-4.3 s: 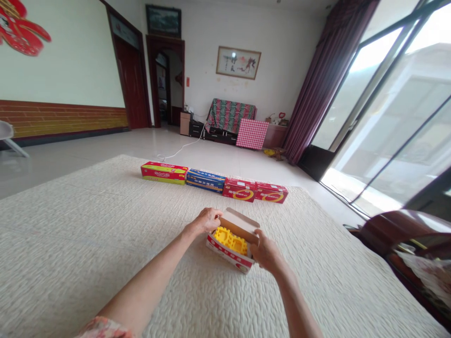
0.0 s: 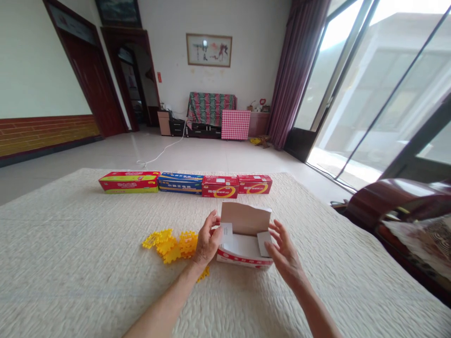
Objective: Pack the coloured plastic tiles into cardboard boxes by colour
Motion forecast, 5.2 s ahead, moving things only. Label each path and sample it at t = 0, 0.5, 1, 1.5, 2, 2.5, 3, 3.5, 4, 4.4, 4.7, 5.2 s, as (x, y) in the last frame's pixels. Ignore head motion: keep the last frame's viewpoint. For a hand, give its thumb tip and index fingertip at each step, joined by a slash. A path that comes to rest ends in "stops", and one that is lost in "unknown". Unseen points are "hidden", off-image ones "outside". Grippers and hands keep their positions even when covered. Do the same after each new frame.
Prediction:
white and red cardboard box: (245, 242) (243, 244) (245, 243) (242, 243) (242, 243) (242, 242) (245, 227) (312, 213) stops
red box with gold ring: (254, 185) (254, 185) (254, 185) (254, 185) (254, 185) (254, 185) (254, 185) (254, 185) (254, 185) (254, 184) (263, 193) (229, 219)
left hand: (220, 225)/(217, 211) (220, 227)/(224, 221) (228, 234)/(231, 226) (227, 234)/(231, 228) (226, 236)/(232, 230) (225, 236)/(233, 229) (224, 215)/(229, 211) (218, 214)/(224, 211) (217, 214)/(224, 211) (218, 213)/(225, 210) (218, 212)/(225, 209) (219, 215)/(219, 202)
right hand: (268, 239)/(274, 222) (265, 245)/(264, 237) (263, 247)/(264, 239) (265, 245)/(259, 239) (263, 248)/(259, 243) (266, 258)/(256, 243) (271, 246)/(262, 232) (326, 223)/(326, 216) (262, 192)/(255, 178) (252, 188)/(249, 176) (260, 194)/(260, 184) (237, 223)/(231, 207)

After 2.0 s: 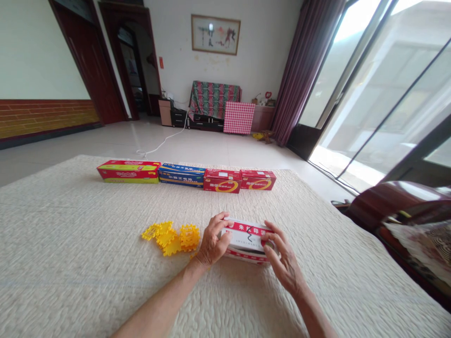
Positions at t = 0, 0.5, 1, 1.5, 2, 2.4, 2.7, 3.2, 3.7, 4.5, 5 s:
white and red cardboard box: (245, 241) (246, 240) (249, 226) (317, 214) stops
red box with gold ring: (257, 179) (257, 179) (257, 179) (257, 179) (257, 179) (257, 180) (267, 190) (231, 215) stops
left hand: (228, 233)/(234, 227) (227, 232)/(236, 226) (227, 211)/(232, 207) (220, 209)/(226, 207) (219, 209)/(227, 206) (220, 208)/(228, 205) (220, 208)/(228, 205) (221, 211)/(221, 197) (219, 215)/(222, 199) (217, 214)/(226, 198) (210, 194)/(208, 188)
right hand: (266, 246)/(262, 241) (268, 256)/(259, 241) (275, 244)/(266, 231) (330, 223)/(330, 216) (265, 188)/(259, 174) (255, 185)/(252, 171) (263, 191)/(263, 180) (239, 220)/(234, 203) (257, 219)/(247, 209) (255, 207)/(246, 205) (258, 197)/(254, 195)

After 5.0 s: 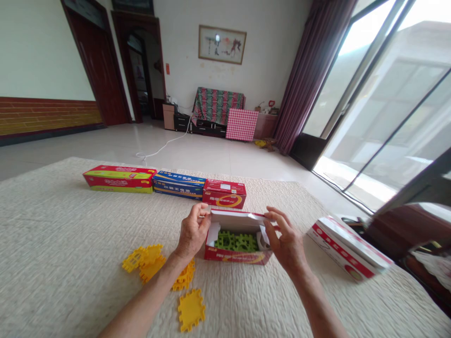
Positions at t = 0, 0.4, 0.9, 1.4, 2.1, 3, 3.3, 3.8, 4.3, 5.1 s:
red box with gold ring: (238, 242) (236, 242) (236, 243) (237, 242) (236, 244) (181, 211) (171, 202) (164, 192) (221, 233) (261, 261)
bunch of green plastic tiles: (237, 241) (237, 241) (237, 241) (237, 241) (237, 241) (184, 220) (175, 226) (159, 237) stops
left hand: (210, 214)/(208, 206) (211, 218)/(215, 212) (217, 230)/(215, 219) (200, 224)/(206, 218) (213, 230)/(216, 221) (155, 214)/(165, 200) (147, 209)/(155, 196) (139, 197)/(146, 184) (195, 224)/(205, 211) (223, 233)/(222, 223)
right hand: (268, 223)/(264, 218) (275, 220)/(271, 211) (270, 232)/(262, 220) (272, 231)/(266, 224) (265, 237)/(263, 228) (218, 222)/(221, 209) (207, 214)/(209, 202) (200, 202)/(201, 190) (262, 232)/(261, 218) (294, 254)/(296, 243)

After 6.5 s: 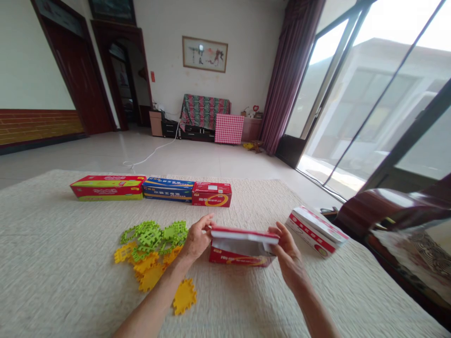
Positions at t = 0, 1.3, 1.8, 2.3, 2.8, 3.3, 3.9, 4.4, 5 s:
red box with gold ring: (242, 247) (239, 245) (237, 244) (249, 218) (257, 199) stops
red box with gold ring: (211, 194) (211, 194) (211, 194) (211, 194) (211, 194) (212, 193) (221, 246) stops
left hand: (214, 229)/(215, 215) (216, 241)/(222, 229) (217, 239)/(221, 234) (206, 222)/(211, 216) (198, 191)/(198, 186) (196, 192)/(196, 191) (202, 245)/(206, 230) (200, 254)/(203, 221) (200, 251)/(200, 218)
right hand: (274, 240)/(276, 224) (266, 247)/(266, 243) (260, 258)/(258, 247) (264, 221)/(256, 211) (265, 198)/(257, 190) (225, 200)/(225, 193) (248, 247)/(245, 233) (248, 249)/(239, 236) (248, 241)/(240, 235)

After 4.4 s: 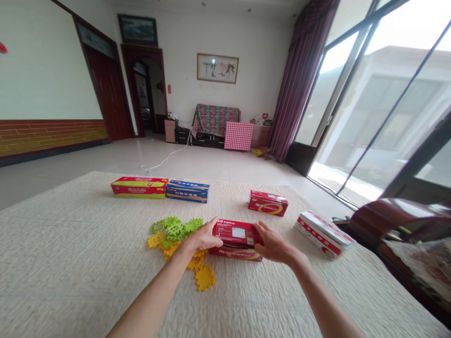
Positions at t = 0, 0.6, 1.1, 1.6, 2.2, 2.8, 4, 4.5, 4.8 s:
red box with gold ring: (237, 239) (237, 238) (239, 237) (239, 235) (240, 235) (213, 204) (174, 183) (232, 216) (239, 235)
bunch of red plastic tiles: hidden hidden (238, 238) (238, 238) (238, 238) (211, 213) (163, 229) stops
left hand: (219, 243)/(220, 218) (219, 242)/(217, 216) (219, 240)/(218, 215) (206, 227)/(208, 208) (218, 225)/(221, 212) (187, 206)/(194, 189) (149, 192)/(154, 179) (204, 217)/(207, 200) (216, 227)/(215, 213)
right hand: (259, 244)/(251, 232) (259, 236)/(252, 231) (261, 210)/(263, 209) (262, 230)/(258, 217) (259, 231)/(261, 222) (236, 213)/(235, 199) (197, 194)/(196, 182) (255, 221)/(257, 211) (266, 227)/(269, 224)

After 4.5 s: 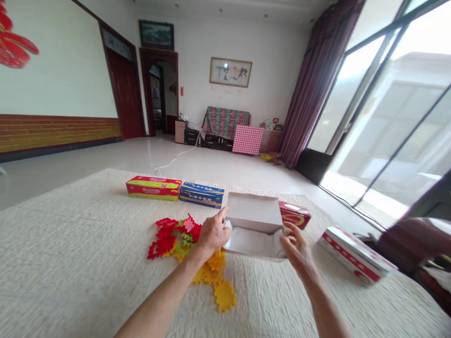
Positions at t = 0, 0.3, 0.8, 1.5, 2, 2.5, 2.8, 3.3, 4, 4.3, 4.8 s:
red box with gold ring: (254, 227) (261, 249) (261, 251) (264, 254) (262, 253) (264, 252) (262, 254) (260, 256) (243, 203) stops
left hand: (224, 226)/(226, 207) (235, 237)/(234, 221) (228, 229)/(227, 218) (238, 239)/(237, 226) (234, 234)/(236, 228) (238, 242)/(241, 232) (237, 243)/(241, 232) (237, 245)/(244, 231) (196, 213)/(204, 207) (191, 197)/(197, 193) (190, 194)/(194, 195)
right hand: (281, 236)/(281, 224) (294, 243)/(294, 239) (294, 242)/(295, 233) (285, 249)/(286, 230) (286, 254)/(284, 249) (284, 259)/(279, 246) (283, 262)/(274, 246) (272, 267)/(268, 250) (254, 208)/(249, 198) (252, 207)/(245, 195) (216, 200)/(213, 187)

